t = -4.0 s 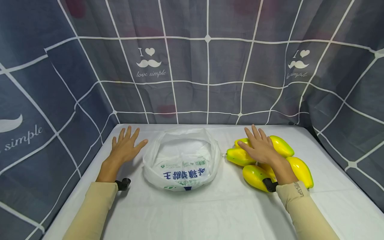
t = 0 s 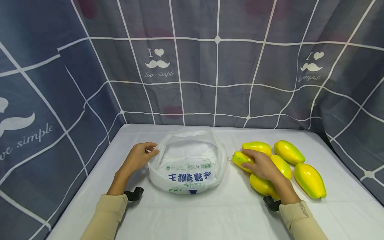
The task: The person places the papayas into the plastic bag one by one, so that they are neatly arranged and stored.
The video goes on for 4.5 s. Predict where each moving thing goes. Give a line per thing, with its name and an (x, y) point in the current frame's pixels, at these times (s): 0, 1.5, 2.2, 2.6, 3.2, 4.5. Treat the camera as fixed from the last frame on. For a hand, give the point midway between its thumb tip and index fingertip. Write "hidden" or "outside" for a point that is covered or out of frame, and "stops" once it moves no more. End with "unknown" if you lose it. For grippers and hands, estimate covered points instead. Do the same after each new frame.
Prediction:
yellow-green papaya: (243, 161) (241, 153) (216, 147) (205, 148) (190, 145) (179, 146)
right hand: (242, 158) (239, 151) (214, 146) (202, 146) (187, 143) (176, 145)

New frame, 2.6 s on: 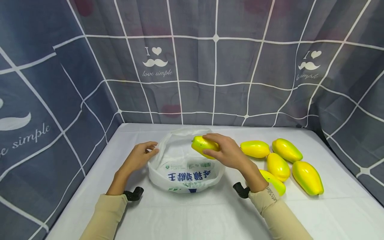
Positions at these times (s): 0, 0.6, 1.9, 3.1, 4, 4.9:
yellow-green papaya: (205, 147) (189, 144) (178, 145) stops
right hand: (202, 145) (187, 142) (176, 144) stops

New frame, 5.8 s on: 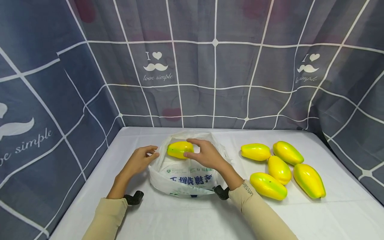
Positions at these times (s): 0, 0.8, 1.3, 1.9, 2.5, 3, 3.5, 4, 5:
right hand: (184, 148) (209, 158) (229, 163) (251, 171) (265, 177) (263, 181) stops

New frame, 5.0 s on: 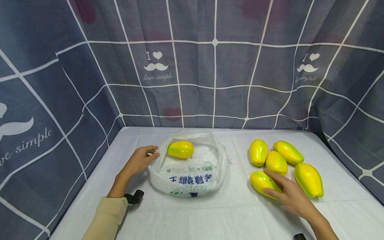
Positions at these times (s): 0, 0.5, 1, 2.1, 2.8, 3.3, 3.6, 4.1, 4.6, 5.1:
yellow-green papaya: (266, 185) (263, 180) (258, 177) (239, 171) (228, 167) (213, 163) (202, 161) (191, 159) (183, 158) (178, 156)
right hand: (264, 181) (262, 177) (258, 175) (238, 169) (226, 166) (211, 162) (200, 161) (189, 157) (182, 157) (176, 155)

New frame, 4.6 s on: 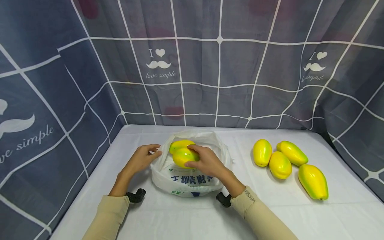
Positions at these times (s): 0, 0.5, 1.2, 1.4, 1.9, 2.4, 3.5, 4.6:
right hand: (184, 157) (178, 154) (177, 155) (176, 155) (177, 157) (177, 157) (189, 156) (229, 162)

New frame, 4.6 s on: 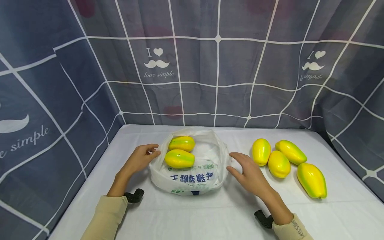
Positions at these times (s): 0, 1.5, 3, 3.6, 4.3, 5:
yellow-green papaya: (279, 164) (279, 164) (276, 170) (277, 171) (276, 173) (274, 176)
right hand: (228, 162) (275, 166) (279, 166) (278, 168) (276, 171) (274, 173)

